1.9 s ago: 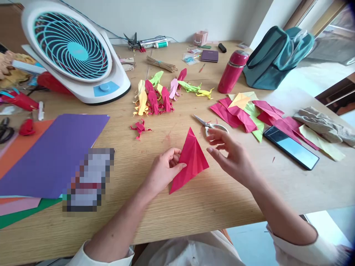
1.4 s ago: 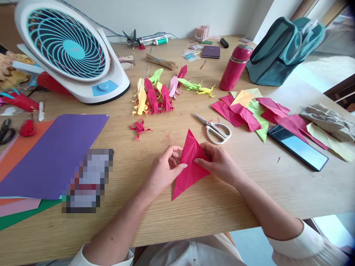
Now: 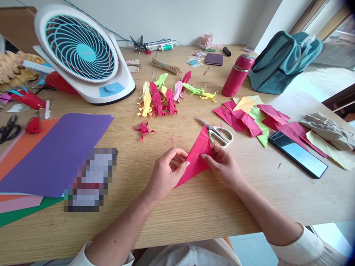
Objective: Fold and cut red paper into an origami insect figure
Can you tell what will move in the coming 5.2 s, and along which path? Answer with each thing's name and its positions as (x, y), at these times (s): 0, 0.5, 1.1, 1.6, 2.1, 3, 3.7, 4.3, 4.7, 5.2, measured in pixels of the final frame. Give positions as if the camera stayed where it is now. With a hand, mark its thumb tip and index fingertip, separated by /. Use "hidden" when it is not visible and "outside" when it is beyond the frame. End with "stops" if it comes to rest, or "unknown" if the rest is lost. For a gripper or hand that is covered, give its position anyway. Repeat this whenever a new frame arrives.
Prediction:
red origami paper: (197, 158) (206, 158) (210, 157) (200, 157) (195, 161) (197, 162) (197, 165) (196, 162) (196, 166) (193, 159)
left hand: (188, 162)/(187, 160) (193, 171)/(194, 170) (186, 166)/(192, 168) (185, 162)/(188, 163) (187, 163)/(185, 166) (186, 164)/(190, 167) (189, 163)/(188, 166) (186, 161)/(184, 163) (190, 165)/(190, 166) (187, 159)/(186, 161)
right hand: (201, 153)/(203, 154) (210, 155)/(207, 153) (209, 156)/(207, 154) (205, 157)/(204, 158) (199, 160)/(197, 148) (202, 162)/(199, 151) (207, 157)/(203, 159) (204, 157)/(203, 146) (203, 157)/(201, 147) (200, 159)/(204, 160)

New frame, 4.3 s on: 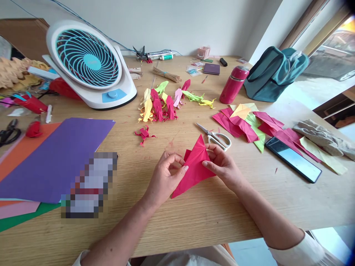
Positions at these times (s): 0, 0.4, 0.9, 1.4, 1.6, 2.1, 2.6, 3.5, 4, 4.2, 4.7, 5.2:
red origami paper: (196, 167) (196, 170) (193, 163) (191, 165) (191, 163) (190, 168) (187, 168) (185, 166) (182, 159) (184, 160) (182, 156) (184, 156)
left hand: (187, 166)/(185, 167) (190, 169)/(190, 171) (187, 164)/(187, 165) (185, 163)/(184, 165) (186, 162)/(185, 160) (185, 160)/(184, 159) (180, 159)/(180, 160) (183, 158)/(180, 156) (177, 155)/(167, 154) (179, 157)/(168, 149) (176, 155)/(165, 144) (180, 157)/(167, 142)
right hand: (204, 161)/(203, 151) (203, 162)/(201, 152) (200, 164)/(204, 165) (198, 164)/(200, 165) (199, 164)/(201, 165) (204, 160)/(204, 160) (206, 156)/(206, 157) (205, 154)/(201, 154) (189, 169)/(190, 176) (181, 183)/(182, 189) stops

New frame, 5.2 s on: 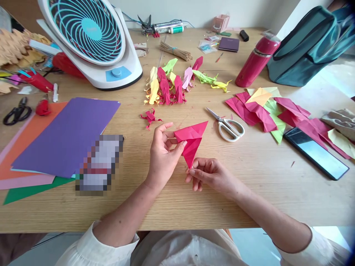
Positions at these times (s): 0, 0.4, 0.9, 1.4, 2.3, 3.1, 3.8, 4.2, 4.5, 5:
red origami paper: (191, 141) (197, 141) (212, 143) (208, 146) (207, 148) (210, 147) (200, 149) (201, 151) (206, 156) (208, 158)
left hand: (188, 142)/(174, 126) (194, 145)/(179, 129) (196, 152)/(196, 149) (197, 156)/(198, 152) (190, 145)/(195, 145) (196, 155)/(205, 156) (193, 149)/(190, 151) (195, 150)/(192, 147) (197, 155)/(199, 153) (198, 158)/(202, 156)
right hand: (187, 169)/(190, 176) (189, 168)/(190, 175) (192, 181)/(191, 185) (214, 132)/(216, 124) (215, 126)/(219, 132) (212, 135)/(215, 133) (205, 142)/(196, 143) (208, 140)/(197, 144) (206, 141)/(202, 144) (207, 141)/(204, 147)

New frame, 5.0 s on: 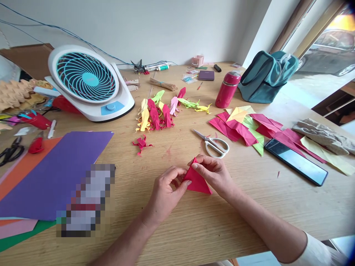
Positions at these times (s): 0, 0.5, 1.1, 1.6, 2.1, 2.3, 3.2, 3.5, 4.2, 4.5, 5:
red origami paper: (196, 180) (195, 184) (195, 185) (196, 186) (193, 189) (191, 188) (196, 180) (198, 176) (191, 172) (190, 171) (193, 169)
left hand: (188, 180)/(191, 178) (186, 178)/(186, 183) (186, 178)/(185, 185) (187, 179)/(186, 185) (187, 178)/(187, 182) (186, 177)/(184, 183) (177, 170)/(182, 170) (196, 186)/(194, 173) (185, 176)/(186, 170) (183, 174)/(185, 168) (182, 175)/(186, 166)
right hand: (192, 165)/(192, 170) (189, 169)/(191, 172) (190, 169)/(191, 173) (190, 169)/(192, 174) (188, 173)/(189, 178) (187, 176)/(187, 180) (205, 164)/(206, 167) (211, 156)/(213, 158) (211, 161)/(210, 163) (211, 160)/(212, 162) (214, 160)/(214, 163)

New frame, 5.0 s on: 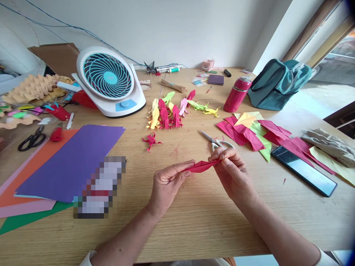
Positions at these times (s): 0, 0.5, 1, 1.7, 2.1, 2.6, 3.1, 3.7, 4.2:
red origami paper: (201, 166) (204, 166) (213, 167) (199, 161) (193, 156) (197, 156) (193, 159) (189, 160) (188, 161)
left hand: (191, 171)/(194, 164) (187, 169)/(195, 163) (200, 175)/(198, 184) (199, 180)/(190, 184) (198, 175)/(188, 179) (201, 177)/(193, 182) (203, 180)/(197, 183) (202, 178)/(189, 184) (200, 176)/(187, 182)
right hand: (223, 159)/(222, 162) (221, 174)/(222, 177) (211, 194)/(204, 201) (210, 191)/(203, 189) (197, 184)/(197, 190) (196, 184)/(200, 188) (197, 183)/(202, 191) (198, 188)/(203, 197) (197, 188)/(200, 194)

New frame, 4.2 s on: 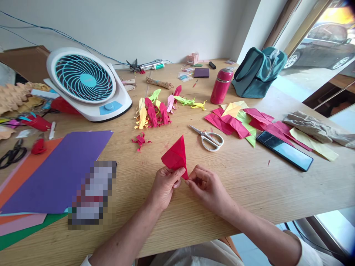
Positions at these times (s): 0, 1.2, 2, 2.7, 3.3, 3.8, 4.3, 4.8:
red origami paper: (176, 156) (187, 164) (178, 176) (178, 173) (179, 173) (180, 173) (182, 174) (184, 176)
left hand: (188, 168)/(178, 176) (185, 174)/(183, 157) (188, 179)/(185, 183) (186, 176)/(183, 180) (187, 176)/(182, 181) (184, 173)/(179, 179) (186, 174)/(180, 182) (186, 173)/(181, 179)
right hand: (187, 180)/(191, 186) (197, 169)/(199, 175) (192, 180)/(190, 185) (193, 180)/(192, 184) stops

